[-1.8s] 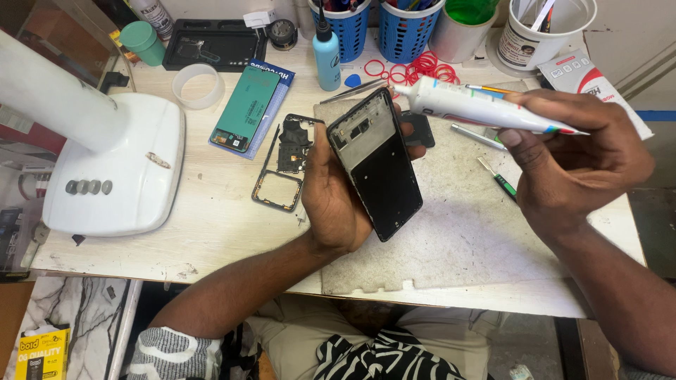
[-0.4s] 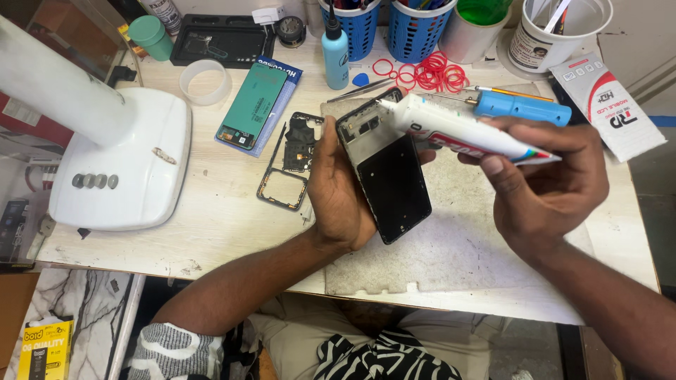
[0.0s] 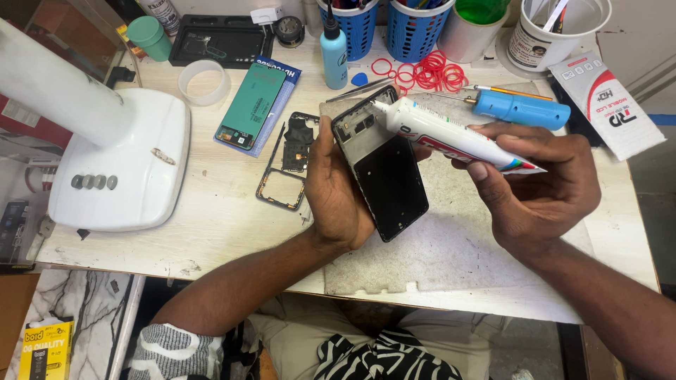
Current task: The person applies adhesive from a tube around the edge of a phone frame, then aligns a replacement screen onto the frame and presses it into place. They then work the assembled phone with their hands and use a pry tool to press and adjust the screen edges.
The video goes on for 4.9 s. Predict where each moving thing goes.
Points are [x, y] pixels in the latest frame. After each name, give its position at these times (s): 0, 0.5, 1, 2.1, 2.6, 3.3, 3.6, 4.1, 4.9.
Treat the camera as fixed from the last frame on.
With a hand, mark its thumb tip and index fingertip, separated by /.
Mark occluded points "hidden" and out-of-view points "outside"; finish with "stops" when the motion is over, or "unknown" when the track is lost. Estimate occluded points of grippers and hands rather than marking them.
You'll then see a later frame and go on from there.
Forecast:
black phone frame: [380, 165] [379, 161] [378, 150] [470, 119] [444, 201] [429, 165] [415, 145] [401, 133] [402, 137]
white and red T-7000 glue tube: [456, 138] [453, 132] [529, 50] [535, 38] [442, 124] [586, 52] [461, 169] [453, 185] [530, 101]
left hand: [318, 122]/[397, 117] [317, 119]/[394, 105] [319, 110]/[389, 97] [308, 97]/[407, 83] [427, 148]/[466, 179] [399, 120]/[462, 131] [381, 110]/[439, 114] [360, 98]/[421, 98] [362, 108]/[423, 106]
right hand: [477, 165]/[512, 137] [479, 158]/[511, 133] [542, 89]/[550, 62] [533, 127]/[536, 106] [470, 179]/[459, 160] [596, 117]/[624, 55] [496, 179]/[502, 141] [478, 188]/[481, 157] [548, 132]/[578, 95]

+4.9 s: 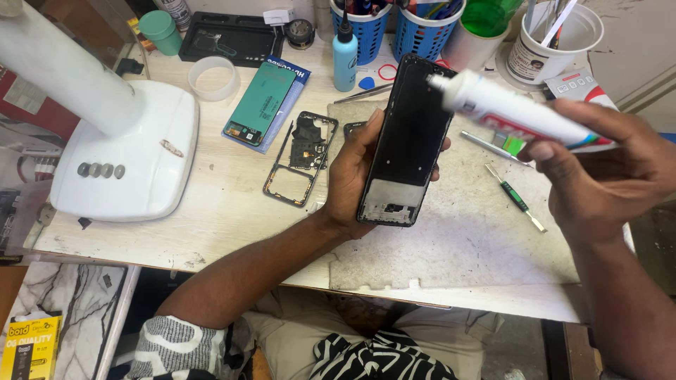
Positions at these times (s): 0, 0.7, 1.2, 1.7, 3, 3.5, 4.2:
black phone frame: [407, 142] [412, 151] [412, 152] [412, 152] [415, 155] stops
white and red T-7000 glue tube: [523, 114] [501, 134] [499, 131] [502, 131] [506, 134] [504, 137] [504, 141]
left hand: [372, 114]/[427, 115] [374, 130]/[425, 111] [373, 130]/[424, 111] [374, 128]/[425, 111] [379, 136]/[427, 110] stops
right hand: [539, 142]/[564, 110] [519, 157]/[546, 127] [516, 155]/[543, 122] [519, 152]/[544, 126] [523, 156]/[547, 129] [521, 160]/[545, 132] [521, 163]/[547, 134]

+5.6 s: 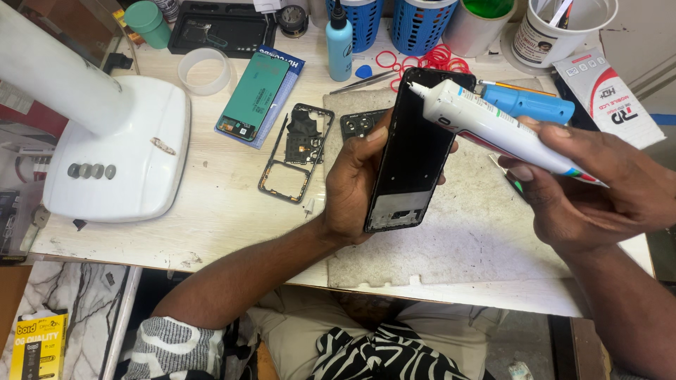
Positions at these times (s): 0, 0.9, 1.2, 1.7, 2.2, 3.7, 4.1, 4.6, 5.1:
black phone frame: [414, 151] [414, 150] [414, 150] [413, 150] [413, 151] [410, 147] [409, 145] [407, 143] [406, 140]
white and red T-7000 glue tube: [504, 133] [502, 136] [499, 137] [496, 142] [497, 146] [484, 155] [481, 156] [479, 158] [474, 164]
left hand: [378, 129]/[428, 108] [376, 129]/[426, 111] [375, 126]/[428, 110] [374, 129]/[427, 113] [372, 128]/[423, 109] [365, 126]/[423, 125] [363, 122]/[421, 130] [361, 118]/[421, 132] [362, 114]/[422, 124]
right hand: [522, 158]/[549, 128] [514, 162]/[542, 130] [512, 162]/[540, 130] [512, 164]/[536, 135] [514, 171]/[540, 142] [504, 172]/[523, 146] [498, 171]/[520, 143] [494, 173]/[517, 146] [488, 179]/[511, 150]

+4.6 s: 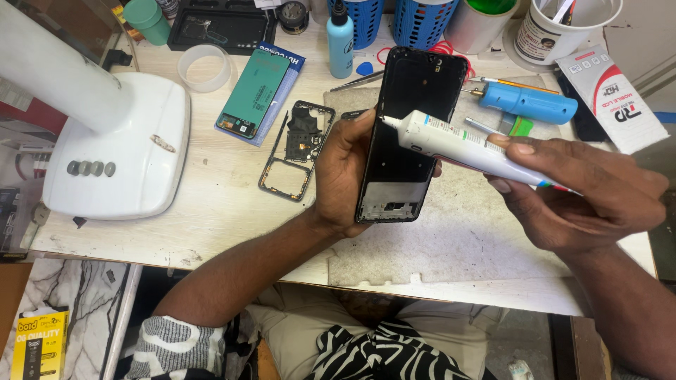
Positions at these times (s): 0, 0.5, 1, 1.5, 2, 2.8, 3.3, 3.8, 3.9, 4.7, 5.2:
white and red T-7000 glue tube: [481, 152] [475, 158] [474, 160] [472, 165] [471, 169] [467, 178] [464, 184] [463, 187] [463, 188] [461, 198] [460, 201]
left hand: [362, 112]/[423, 126] [363, 108]/[424, 118] [361, 107]/[423, 110] [361, 105]/[424, 106] [359, 108]/[424, 106] [358, 108]/[421, 106] [356, 107]/[419, 104] [355, 105]/[420, 108] [355, 106]/[421, 107] [352, 102]/[420, 103] [353, 100]/[420, 103]
right hand: [495, 167]/[519, 139] [490, 172]/[513, 143] [489, 175]/[513, 146] [491, 179]/[509, 150] [492, 181]/[508, 155] [488, 185]/[500, 159] [484, 193]/[494, 168] [484, 196]/[493, 172] [484, 196]/[493, 172] [482, 200]/[487, 180] [480, 206]/[486, 186]

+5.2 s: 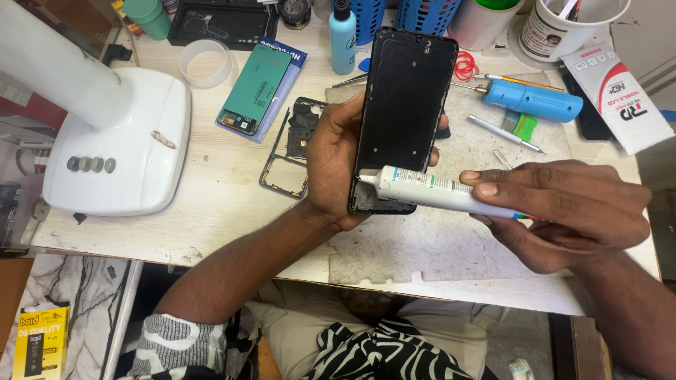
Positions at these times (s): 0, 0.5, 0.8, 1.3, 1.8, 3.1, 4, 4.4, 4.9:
white and red T-7000 glue tube: [462, 195] [460, 200] [459, 203] [458, 211] [455, 218] [459, 221] [460, 223] [467, 223] [493, 200]
left hand: [355, 94]/[422, 97] [356, 93]/[421, 96] [356, 93]/[421, 96] [357, 92]/[423, 98] [359, 94]/[424, 102] [361, 95]/[428, 104] stops
right hand: [482, 200]/[488, 179] [475, 204]/[482, 182] [472, 212]/[479, 187] [473, 218]/[477, 194] [468, 223]/[471, 203] [476, 224]/[476, 201] [475, 226]/[475, 203] [480, 226]/[481, 205] [518, 202]/[524, 183]

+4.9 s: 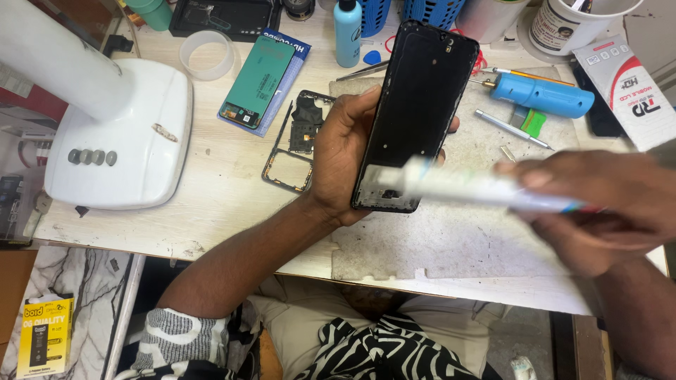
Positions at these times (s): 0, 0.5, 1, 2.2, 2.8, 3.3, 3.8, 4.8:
black phone frame: [413, 118] [413, 119] [410, 124] [412, 124] [409, 119] [403, 110] [402, 106] [418, 127]
white and red T-7000 glue tube: [502, 190] [561, 128] [469, 202] [471, 200] outside [659, 41] [533, 76] [499, 105]
left hand: [369, 88]/[437, 96] [367, 88]/[434, 96] [369, 90]/[437, 99] [371, 90]/[436, 99] [366, 88]/[430, 92] [364, 75]/[427, 80] [361, 69]/[427, 67] [385, 107]/[420, 90]
right hand: [527, 191]/[534, 172] [568, 154]/[583, 122] [482, 207]/[491, 179] [487, 203]/[497, 177] outside [597, 61]/[632, 28] [508, 96]/[529, 87] [456, 136]/[441, 100]

